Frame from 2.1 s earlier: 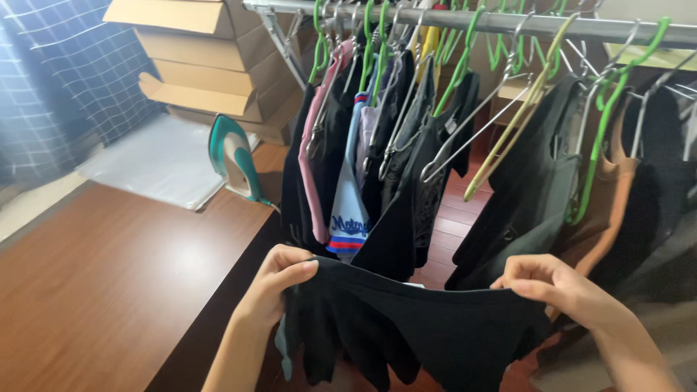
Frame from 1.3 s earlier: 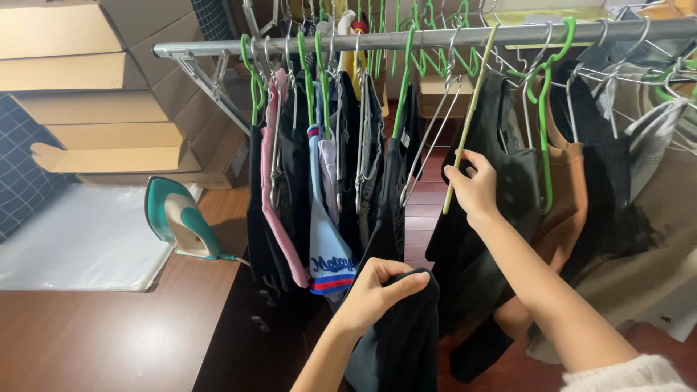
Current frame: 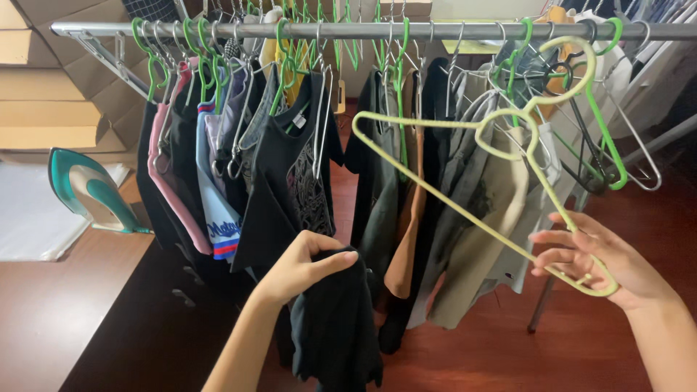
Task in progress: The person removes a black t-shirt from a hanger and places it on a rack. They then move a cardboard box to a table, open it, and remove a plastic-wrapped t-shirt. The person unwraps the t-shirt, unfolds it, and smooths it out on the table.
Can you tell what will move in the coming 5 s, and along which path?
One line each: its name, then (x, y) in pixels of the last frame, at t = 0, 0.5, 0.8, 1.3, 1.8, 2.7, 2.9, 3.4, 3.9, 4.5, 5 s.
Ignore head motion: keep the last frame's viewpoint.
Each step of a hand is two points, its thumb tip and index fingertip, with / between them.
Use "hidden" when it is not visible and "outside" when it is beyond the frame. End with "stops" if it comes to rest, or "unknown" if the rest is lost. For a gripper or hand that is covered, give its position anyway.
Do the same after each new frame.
black t-shirt: (335, 324) (325, 352) (290, 360) (277, 342) (304, 355) (271, 351) (256, 331) (247, 307) (209, 338) (212, 331) (232, 303)
pale yellow plastic hanger: (495, 174) (507, 258) (471, 268) (392, 258) (356, 254) (345, 258) (365, 244) (332, 246) (311, 267) (288, 242) (266, 209)
left hand: (359, 254)/(312, 266) (317, 276)/(287, 296) (310, 304)/(284, 318) (310, 278)/(298, 291) (334, 303)/(335, 310) (323, 273)/(318, 265) (288, 268)/(287, 232) (172, 268)/(162, 264) (152, 257)/(160, 282) (231, 258)/(207, 262) (219, 237)/(201, 234)
right hand: (573, 237)/(550, 220) (615, 285)/(580, 284) (574, 280)/(544, 285) (486, 266)/(464, 273) (425, 229)/(427, 228) (400, 253)/(411, 278) (411, 248)/(419, 274) (400, 249)/(410, 276) (387, 266)/(398, 288) (368, 242)/(368, 233) (297, 296)/(297, 287)

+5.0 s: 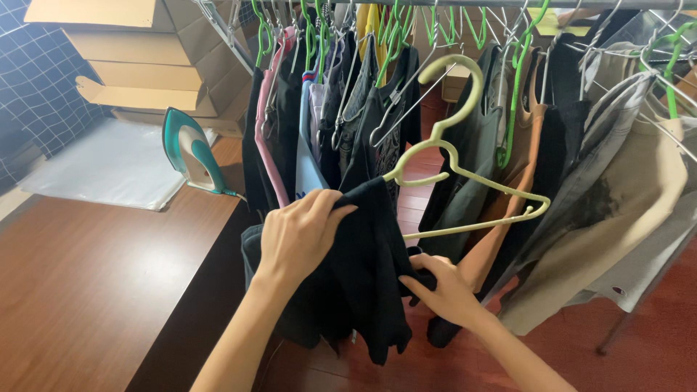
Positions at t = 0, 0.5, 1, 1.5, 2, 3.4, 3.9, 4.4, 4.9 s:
black t-shirt: (348, 274) (351, 291) (394, 308) (424, 308) (409, 292) (451, 321) (481, 299) (465, 197) (457, 140)
pale yellow plastic hanger: (427, 183) (361, 193) (390, 232) (426, 222) (442, 221) (454, 216) (465, 190) (496, 92) (490, 40)
left hand: (353, 207)/(335, 202) (295, 221)/(285, 224) (318, 249)/(313, 248) (353, 238)/(347, 239) (370, 239)/(359, 238) (339, 225)/(315, 233) (399, 232)/(391, 225) (499, 200)/(482, 167) (484, 144)/(475, 125)
right hand: (403, 277)/(401, 269) (478, 263)/(478, 267) (522, 241)/(523, 259) (500, 237)/(482, 216) (515, 247)/(519, 246) (552, 305)/(520, 301) (510, 257)/(493, 251) (482, 152)/(488, 155) (470, 97)/(468, 101)

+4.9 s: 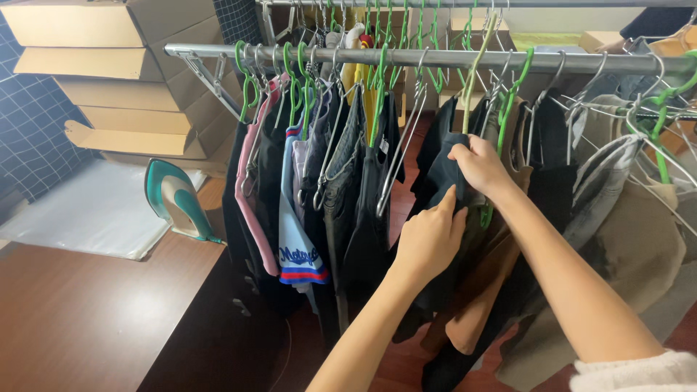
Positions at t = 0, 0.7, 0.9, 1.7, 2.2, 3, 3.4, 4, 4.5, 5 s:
black t-shirt: (441, 191) (444, 213) (441, 222) (441, 222) (441, 222) hidden hidden hidden hidden hidden
pale yellow plastic hanger: (468, 98) (466, 123) (468, 126) (468, 126) hidden hidden hidden hidden hidden hidden
left hand: (461, 213)/(453, 190) (452, 237)/(447, 213) (450, 251)/(448, 226) (190, 373)/(199, 347) outside outside outside unknown
right hand: (450, 154)/(449, 155) (444, 196)/(464, 174) (451, 208)/(468, 169) (395, 297)/(378, 299) (289, 304)/(278, 320) (89, 348)/(82, 358) outside outside outside outside

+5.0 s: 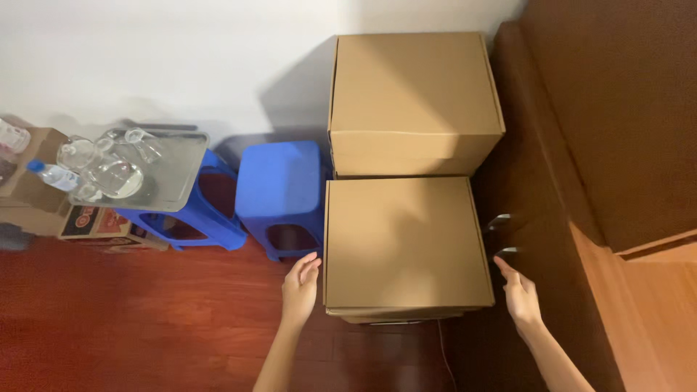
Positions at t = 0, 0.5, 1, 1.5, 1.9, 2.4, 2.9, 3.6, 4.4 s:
brown cardboard mailer box: (405, 244) (401, 238) (402, 234) (403, 252) (415, 275) (479, 332) (460, 303) outside outside
left hand: (313, 268)/(316, 256) (329, 289)/(323, 289) (325, 277)/(320, 280) (306, 299)/(298, 305) (265, 354)/(253, 347) outside/(240, 388) (236, 328)/(232, 299) (284, 378)/(295, 332) outside
right hand: (511, 275)/(495, 258) (477, 271)/(483, 278) (489, 274)/(492, 283) (514, 298)/(512, 302) (603, 352)/(601, 343) outside outside outside unknown

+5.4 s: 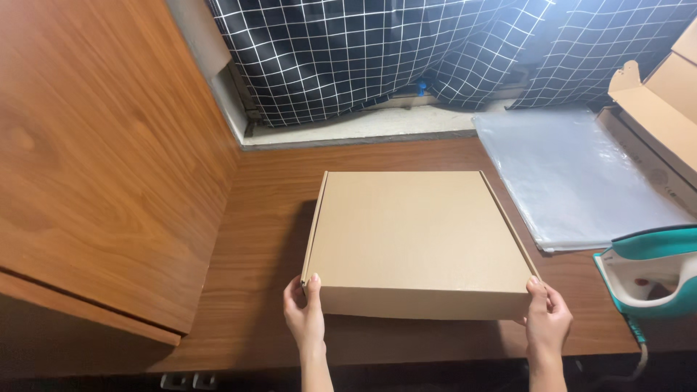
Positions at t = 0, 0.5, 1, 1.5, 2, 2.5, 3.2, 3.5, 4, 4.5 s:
brown cardboard mailer box: (412, 237) (407, 210) (408, 191) (408, 190) (406, 198) (407, 198) (406, 199) (407, 199) (410, 205) (410, 220)
left hand: (313, 278)/(303, 277) (317, 247)/(315, 261) (318, 234)/(321, 239) (319, 235)/(323, 242) (327, 243)/(325, 246) (327, 244)/(328, 250) (328, 247)/(318, 245) (325, 249)/(317, 248) (330, 250)/(319, 244) (304, 232)/(325, 260)
right hand: (533, 281)/(532, 279) (519, 245)/(516, 254) (515, 221)/(505, 230) (510, 222)/(505, 229) (504, 227)/(500, 237) (502, 234)/(496, 252) (502, 237)/(486, 251) (502, 238)/(487, 244) (515, 240)/(503, 246) (570, 215)/(516, 239)

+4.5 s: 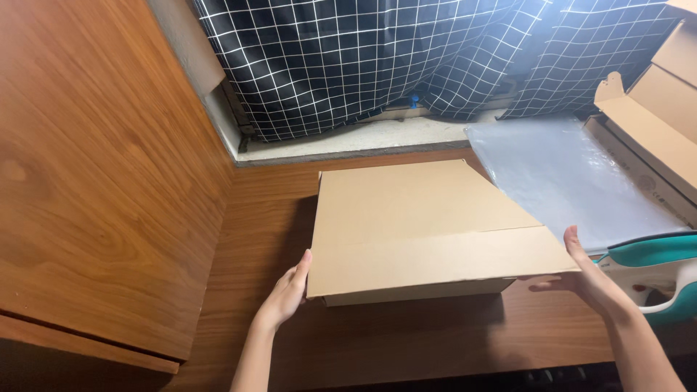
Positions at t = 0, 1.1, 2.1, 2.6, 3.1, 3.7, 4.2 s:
brown cardboard mailer box: (414, 234) (408, 167) (396, 171) (385, 163) (370, 163) (320, 164) (316, 171)
plastic-wrapped folded dark t-shirt: hidden (398, 217) (398, 217) (387, 204) (370, 201) (322, 198) (319, 186)
left hand: (309, 251)/(331, 278) (298, 121)/(295, 99) (309, 152)/(312, 159) (301, 140)/(307, 156) (284, 151)/(286, 156) (229, 142)/(230, 156) (232, 147)/(217, 141)
right hand: (571, 226)/(519, 250) (540, 110)/(524, 98) (486, 135)/(467, 139) (461, 129)/(452, 134) (440, 121)/(429, 132) (384, 132)/(379, 135) (405, 130)/(396, 144)

